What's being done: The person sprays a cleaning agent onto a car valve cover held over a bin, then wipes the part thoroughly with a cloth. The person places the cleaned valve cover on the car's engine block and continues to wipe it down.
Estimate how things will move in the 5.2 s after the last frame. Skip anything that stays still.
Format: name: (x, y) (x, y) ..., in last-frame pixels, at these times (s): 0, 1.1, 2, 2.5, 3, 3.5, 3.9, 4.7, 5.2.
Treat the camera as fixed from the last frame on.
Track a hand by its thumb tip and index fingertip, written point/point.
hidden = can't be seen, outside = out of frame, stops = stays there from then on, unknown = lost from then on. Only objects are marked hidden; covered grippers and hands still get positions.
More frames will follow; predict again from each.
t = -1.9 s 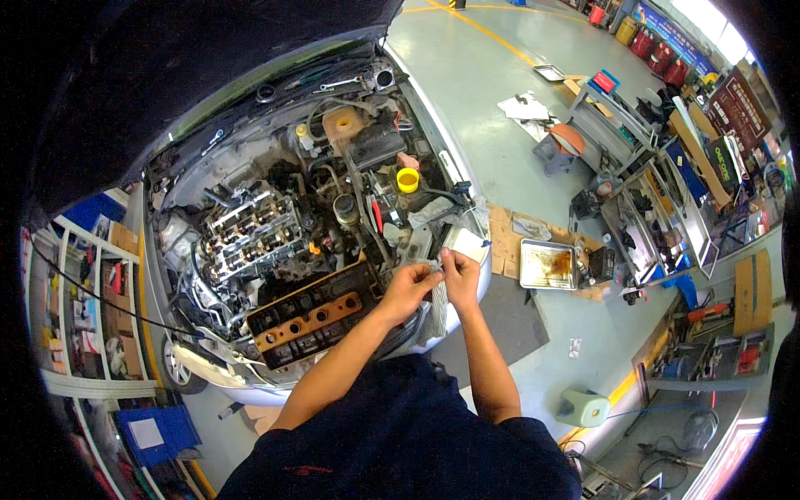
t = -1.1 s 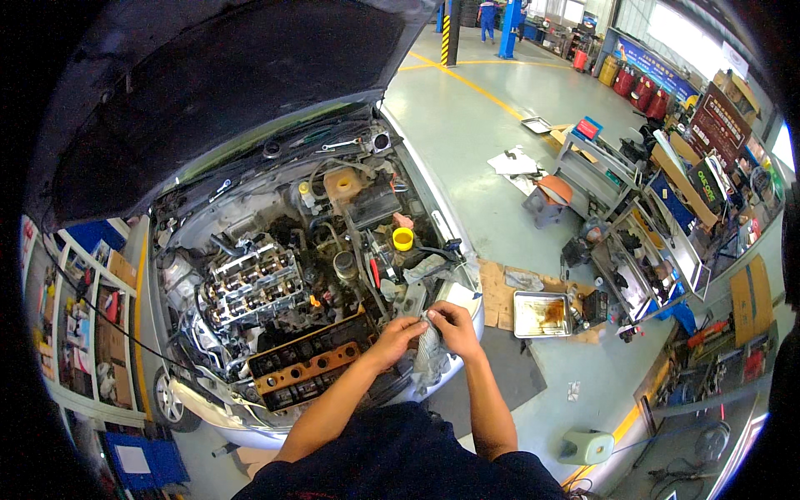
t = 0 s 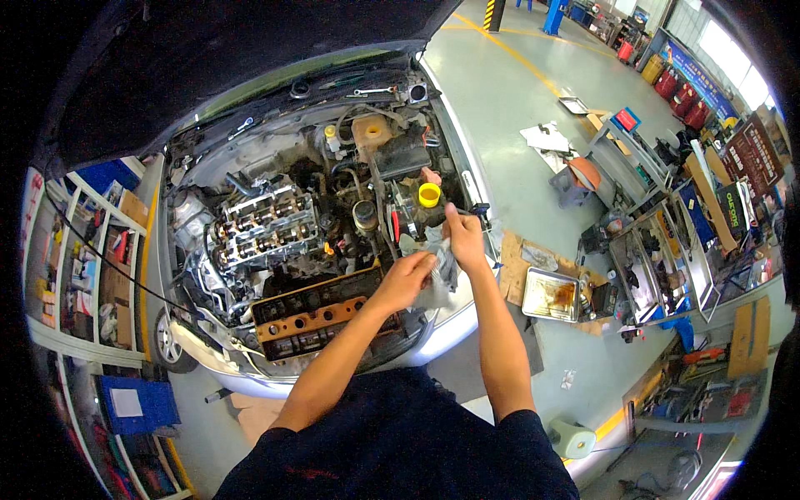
large grey striped rag: (441, 269) (450, 277) (475, 264) (454, 250) (470, 239) stops
small grey striped rag piece: hidden hidden (230, 453) (304, 351) (454, 262) (455, 276) (428, 279) (423, 290) (423, 290)
left hand: (433, 255)/(430, 268) (458, 276)/(448, 272) (160, 449)/(146, 447) (208, 351)/(228, 339) (447, 200)/(434, 224) (340, 269)/(341, 273) (306, 392)/(311, 392) (304, 382)/(305, 383) (337, 370)/(335, 368)
right hand: (451, 205)/(449, 237) (481, 194)/(466, 224) (539, 229)/(525, 239) (448, 209)/(449, 215) (476, 299)/(458, 258) (456, 278)/(452, 275) (443, 272)/(449, 262) (394, 372)/(395, 375) (353, 339)/(357, 336)

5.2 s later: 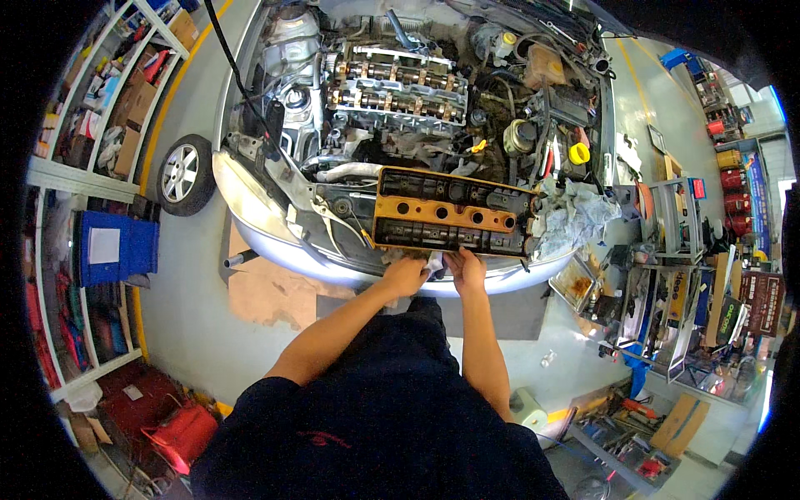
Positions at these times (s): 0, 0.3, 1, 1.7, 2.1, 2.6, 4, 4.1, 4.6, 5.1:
stained white wiping cloth: (434, 262) (405, 282) (344, 297) (389, 317) (375, 294) (380, 303) (399, 295) stops
left hand: (431, 274)/(423, 270) (378, 315)/(379, 308) (306, 281)/(328, 272) (350, 296)/(374, 291) (371, 280)/(367, 246) (358, 289)/(369, 288) (391, 288)/(401, 277) (398, 290)/(405, 281) (394, 289)/(394, 280) (402, 290)/(399, 282)
right hand: (461, 247)/(462, 245) (464, 245)/(462, 245) (389, 298)/(386, 288) (420, 271)/(408, 270) (395, 279)/(405, 238) (405, 281)/(403, 273) (417, 296)/(416, 288) (419, 297)/(417, 289) (412, 293)/(414, 286) (412, 291)/(414, 286)

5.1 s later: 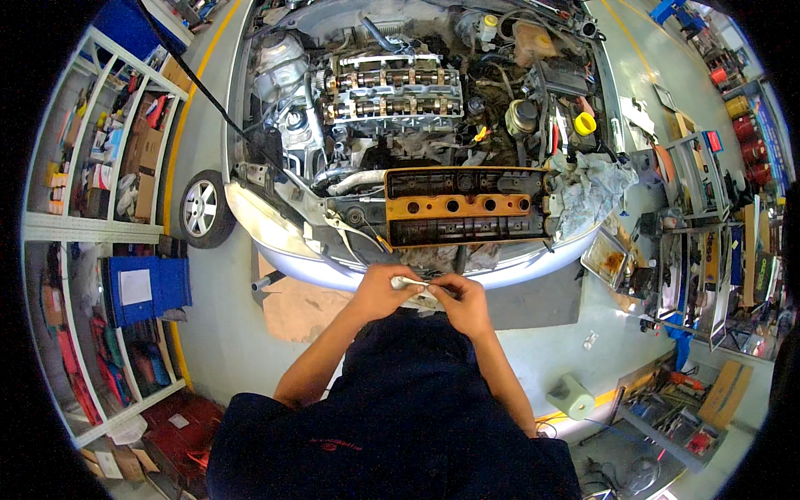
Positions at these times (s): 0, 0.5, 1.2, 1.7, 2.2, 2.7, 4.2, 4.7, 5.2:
stained white wiping cloth: (419, 291) (424, 294) (408, 296) (414, 177) (418, 173) hidden (450, 172) (502, 172) (528, 174)
left hand: (420, 290)/(416, 282) (427, 301)/(424, 288) (418, 288)/(413, 282) (421, 179)/(421, 173) (420, 175)/(421, 170) (430, 172)/(436, 165) (452, 175)/(452, 168) (504, 175)/(502, 169) (529, 176)/(530, 170)
right hand: (431, 290)/(433, 284) (434, 282)/(430, 282) (425, 282)/(426, 283) (492, 235)/(493, 234) (486, 196)/(490, 186) (490, 203)/(497, 192) (484, 202)/(493, 194) (479, 205)/(489, 197) (474, 207)/(483, 196)

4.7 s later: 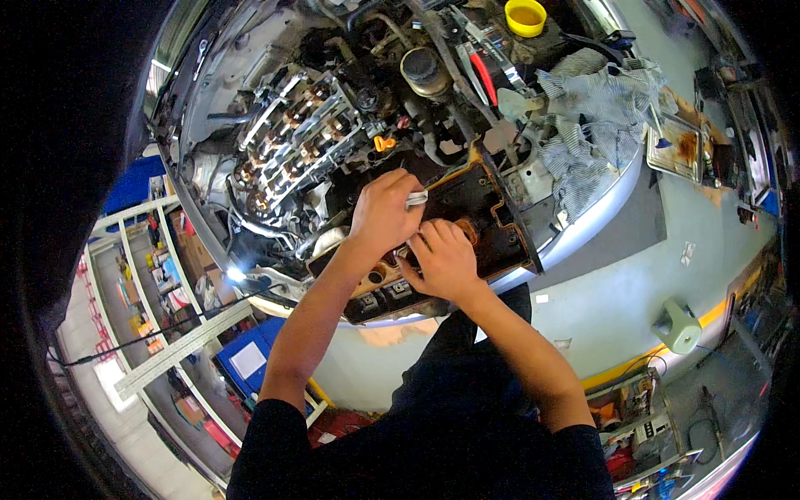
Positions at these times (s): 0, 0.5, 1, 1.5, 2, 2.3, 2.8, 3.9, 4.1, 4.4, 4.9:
stained white wiping cloth: (416, 197) (457, 174) (467, 171) (473, 186) (475, 196) (473, 194) (473, 195) (477, 206) (473, 224) (497, 218) (502, 224)
left hand: (421, 199)/(415, 192) (461, 176)/(457, 167) (470, 168)/(467, 159) (459, 179)/(473, 167) (462, 186)/(472, 181) (463, 186)/(471, 182) (462, 188)/(481, 185) (458, 217)/(474, 215) (468, 219)/(485, 218) (497, 226)/(507, 218) (499, 229)/(510, 220)
right hand: (405, 260)/(415, 241) (400, 266)/(408, 243) (398, 265)/(404, 241) (394, 262)/(399, 234) (392, 267)/(397, 239) (391, 267)/(396, 239) (392, 264)/(398, 238) (391, 258)/(398, 235) (390, 259)/(396, 235) (387, 252)/(389, 232) (386, 250)/(390, 226)

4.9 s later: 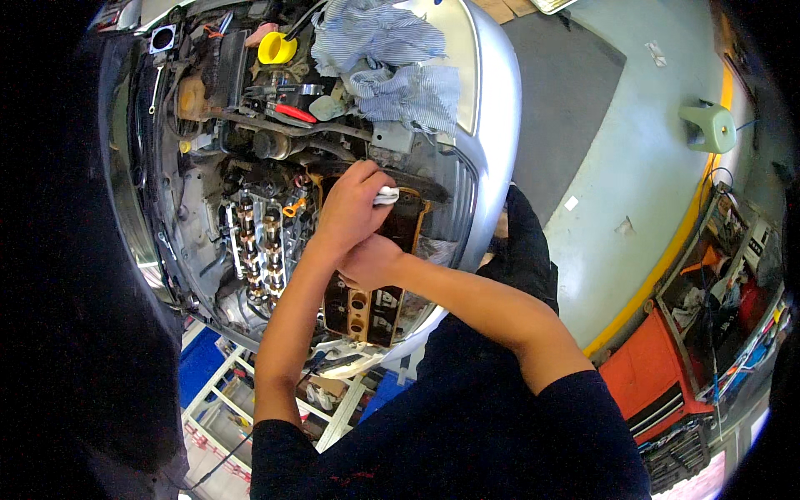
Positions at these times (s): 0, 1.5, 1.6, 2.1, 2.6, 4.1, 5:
stained white wiping cloth: (386, 195) (409, 208) (409, 207) (372, 237) (372, 352) (456, 313) (484, 286)
left hand: (389, 200)/(388, 187) (399, 205)/(411, 196) (399, 206)/(412, 198) (383, 239)/(380, 225) (369, 345)/(359, 338) (424, 325)/(407, 308) (482, 285)/(462, 271)
right hand: (346, 278)/(336, 259) (341, 280)/(334, 266) (341, 280)/(335, 267) (347, 284)/(334, 266) (393, 324)/(382, 308) (458, 288)/(455, 280) (485, 269)/(475, 257)

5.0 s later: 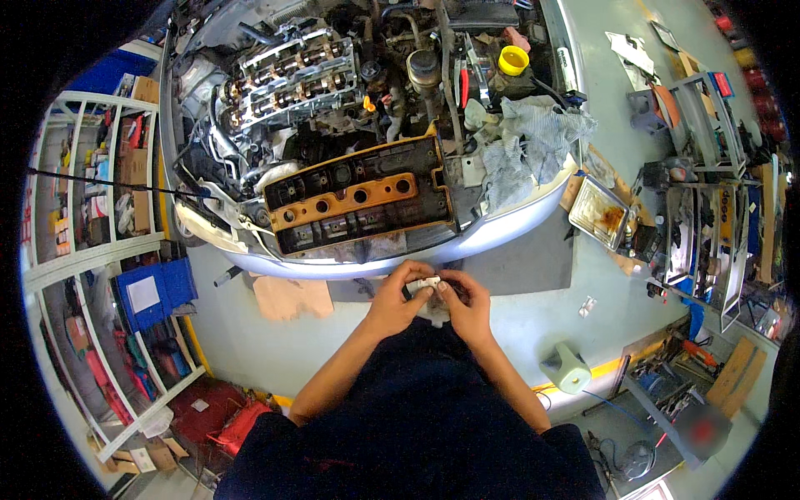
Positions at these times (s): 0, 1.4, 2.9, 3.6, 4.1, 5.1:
stained white wiping cloth: (428, 292) (429, 238) (423, 215) (418, 216) (423, 220) (426, 225)
left hand: (429, 291)/(427, 272) (439, 222)/(427, 223) (436, 207)/(419, 208) (430, 206)/(410, 204) (433, 208)/(417, 201) (422, 231)/(429, 221)
right hand: (441, 285)/(440, 274) (443, 237)/(450, 229) (441, 232)/(446, 230) stops

